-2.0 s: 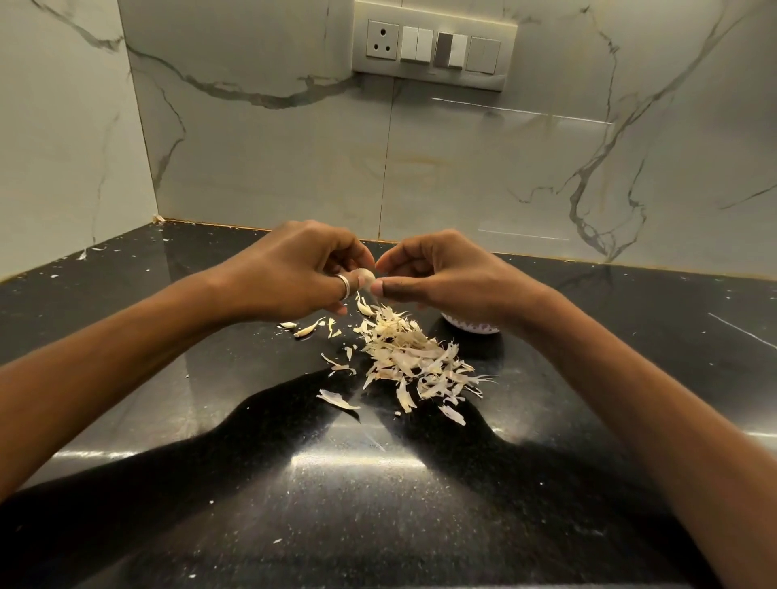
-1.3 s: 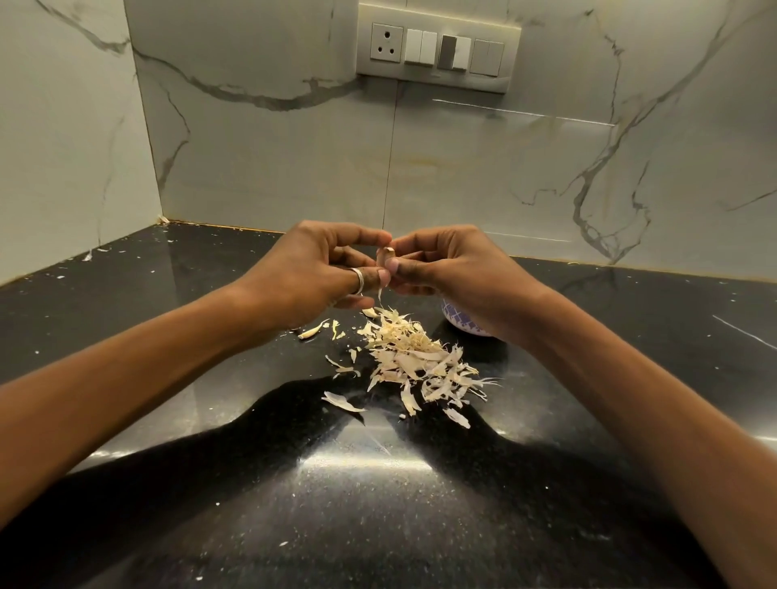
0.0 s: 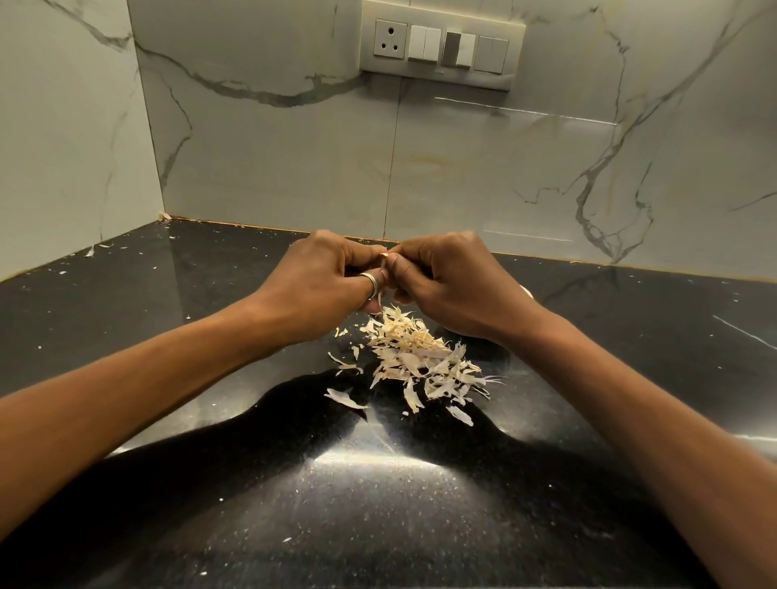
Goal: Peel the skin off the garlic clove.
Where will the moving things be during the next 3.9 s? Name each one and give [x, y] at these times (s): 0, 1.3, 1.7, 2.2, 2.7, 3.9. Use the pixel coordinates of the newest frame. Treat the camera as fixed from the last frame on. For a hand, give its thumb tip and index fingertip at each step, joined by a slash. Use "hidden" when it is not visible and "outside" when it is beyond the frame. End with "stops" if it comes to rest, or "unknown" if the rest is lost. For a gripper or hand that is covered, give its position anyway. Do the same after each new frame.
left hand: [383, 272]/[401, 275] [368, 278]/[397, 254] [370, 278]/[395, 249] [379, 267]/[395, 238] [379, 273]/[399, 247] [376, 284]/[395, 274]
right hand: [391, 260]/[391, 281] [387, 259]/[388, 290] [391, 259]/[386, 285] [392, 252]/[381, 264] [391, 255]/[381, 279] [388, 272]/[379, 281]

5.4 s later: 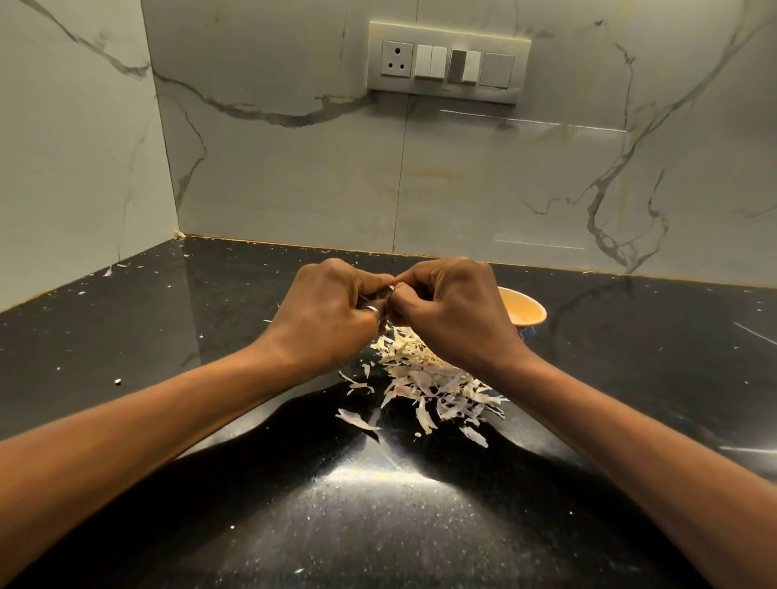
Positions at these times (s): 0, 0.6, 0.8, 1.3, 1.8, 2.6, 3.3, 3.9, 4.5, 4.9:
garlic clove: [391, 291] [390, 272] [391, 273] [394, 275] [397, 273] [389, 257] [397, 271] [397, 280] [392, 282] [396, 273]
left hand: [374, 306]/[411, 278] [389, 289]/[401, 264] [391, 289]/[402, 262] [393, 287]/[405, 268] [391, 286]/[403, 262] [386, 263]/[393, 237] [393, 277]/[394, 266] [398, 293]/[401, 276] [392, 296]/[394, 285] [400, 292]/[398, 278]
right hand: [397, 283]/[386, 296] [409, 273]/[404, 275] [406, 266]/[401, 262] [401, 273]/[400, 276] [397, 276]/[407, 287] [407, 283]/[405, 291] [408, 258]/[394, 266] [403, 273]/[398, 279] [404, 272]/[397, 281] [408, 263]/[399, 266]

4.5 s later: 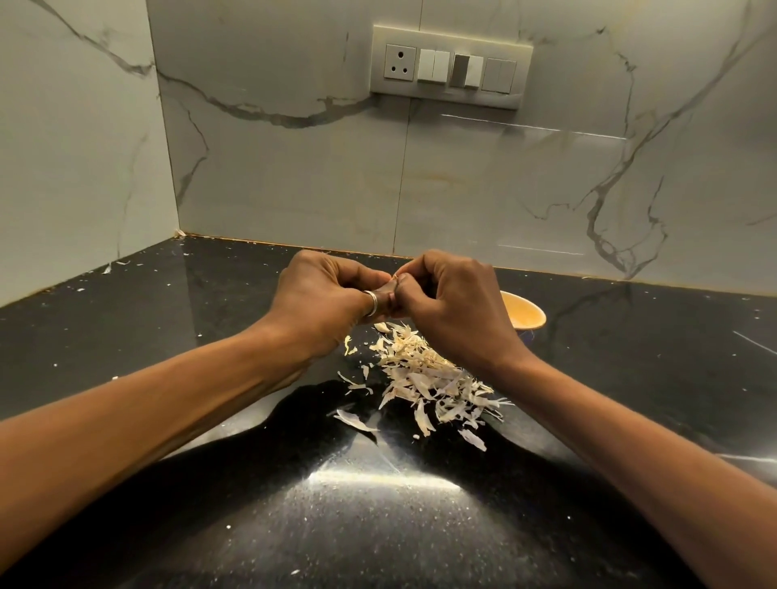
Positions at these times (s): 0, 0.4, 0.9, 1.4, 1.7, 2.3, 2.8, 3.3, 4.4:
garlic clove: [392, 284] [396, 275] [397, 278] [396, 289] [396, 286] [397, 294] [395, 267] [398, 273] [389, 290]
left hand: [391, 298]/[394, 287] [399, 294]/[398, 280] [400, 296]/[399, 279] [397, 303]/[402, 288] [396, 297]/[398, 282] [394, 302]/[401, 281] [387, 285]/[394, 269] [389, 269]/[392, 271] [376, 283]/[386, 293]
right hand: [403, 274]/[397, 283] [408, 266]/[399, 269] [406, 270]/[400, 273] [403, 280]/[399, 287] [401, 276]/[397, 285] [405, 280]/[396, 292] [394, 285]/[389, 274] [388, 292]/[397, 277] [398, 295]/[381, 281]

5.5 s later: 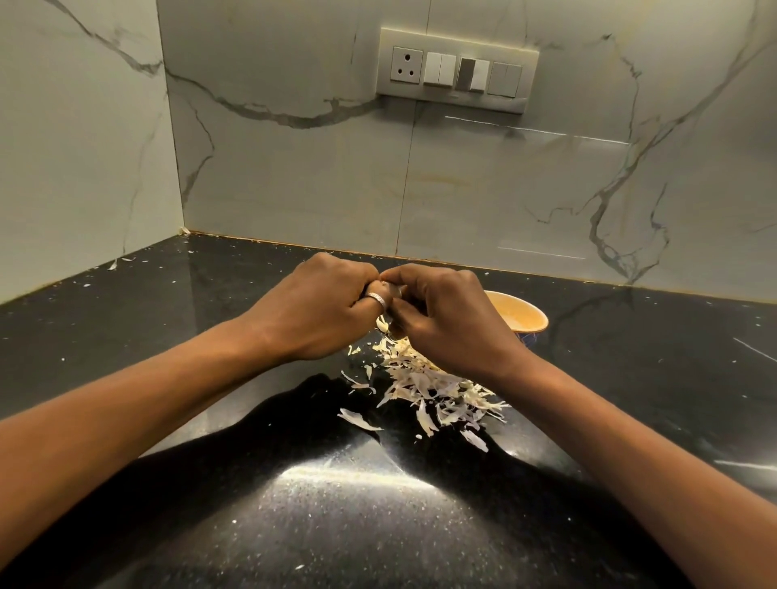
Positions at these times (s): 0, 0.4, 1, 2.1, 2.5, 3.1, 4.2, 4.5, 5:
garlic clove: [395, 293] hidden hidden [399, 269] [396, 272] [400, 286] [398, 274] stops
left hand: [388, 284]/[371, 314] [384, 290]/[365, 323] [386, 280]/[379, 330] [396, 292]/[397, 269] [393, 288]/[405, 259] [396, 294]/[414, 281] [395, 292]/[411, 284] [395, 297]/[398, 276] [398, 290]/[403, 279]
right hand: [389, 297]/[375, 287] [396, 308]/[382, 318] [395, 304]/[380, 316] [404, 277]/[389, 280] [402, 277]/[391, 277] [406, 283]/[397, 294] [412, 279]/[397, 286] [409, 274]/[401, 277] [408, 280]/[403, 278]

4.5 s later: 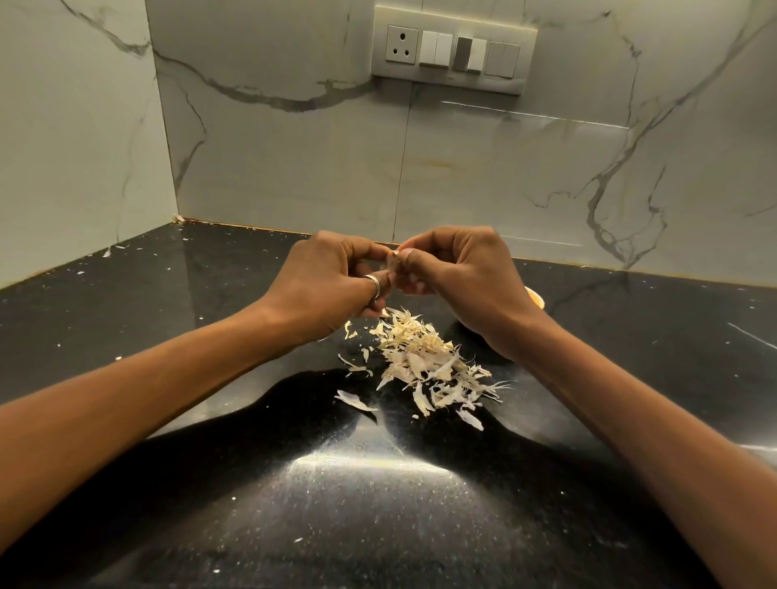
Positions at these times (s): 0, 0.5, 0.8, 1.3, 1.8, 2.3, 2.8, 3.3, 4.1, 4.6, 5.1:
garlic clove: [393, 260] [396, 263] [399, 265] [397, 260] [388, 235] [379, 231] [389, 242] [374, 229] [391, 236] [373, 224] [395, 249]
left hand: [392, 281]/[394, 259] [395, 274]/[399, 263] [394, 274]/[404, 267] [399, 274]/[398, 249] [391, 248]/[388, 228] [380, 242]/[381, 223] [396, 255]/[393, 235] [377, 233]/[375, 216] [393, 243]/[392, 223] [374, 224]/[375, 210] [390, 253]/[402, 236]
right hand: [406, 257]/[398, 261] [404, 263]/[399, 261] [407, 258]/[401, 266] [404, 255]/[402, 262] [403, 263]/[412, 273] [421, 248]/[415, 268] [400, 245]/[405, 260] [404, 276]/[405, 285] [398, 257]/[395, 279] [404, 274]/[399, 290] [412, 252]/[410, 254]

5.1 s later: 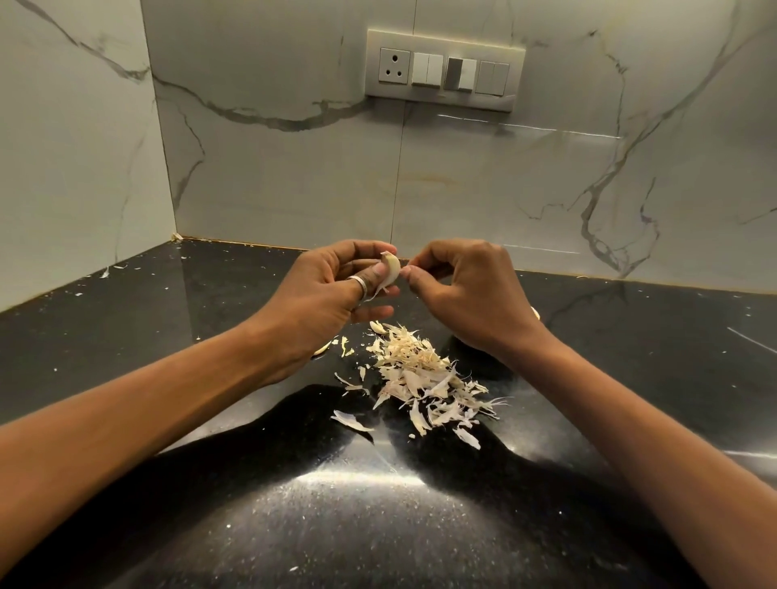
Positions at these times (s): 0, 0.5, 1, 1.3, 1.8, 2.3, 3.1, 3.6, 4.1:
garlic clove: [390, 267] [390, 268] [385, 272] [379, 267] [382, 279] [389, 275] [406, 265] [415, 262] [408, 268]
left hand: [385, 272]/[397, 254] [382, 272]/[382, 259] [376, 262]/[382, 265] [366, 260]/[374, 261] [368, 269]/[375, 275] [373, 268]/[382, 278] [358, 258]/[365, 273] [342, 243]/[347, 261] [371, 267]/[381, 271]
right hand: [406, 270]/[405, 272] [391, 278]/[388, 261] [382, 287]/[380, 267] [381, 278]/[376, 265] [380, 290]/[380, 283] [383, 297]/[388, 275] [400, 288]/[405, 260] [408, 282]/[409, 258] [408, 279]/[403, 256]

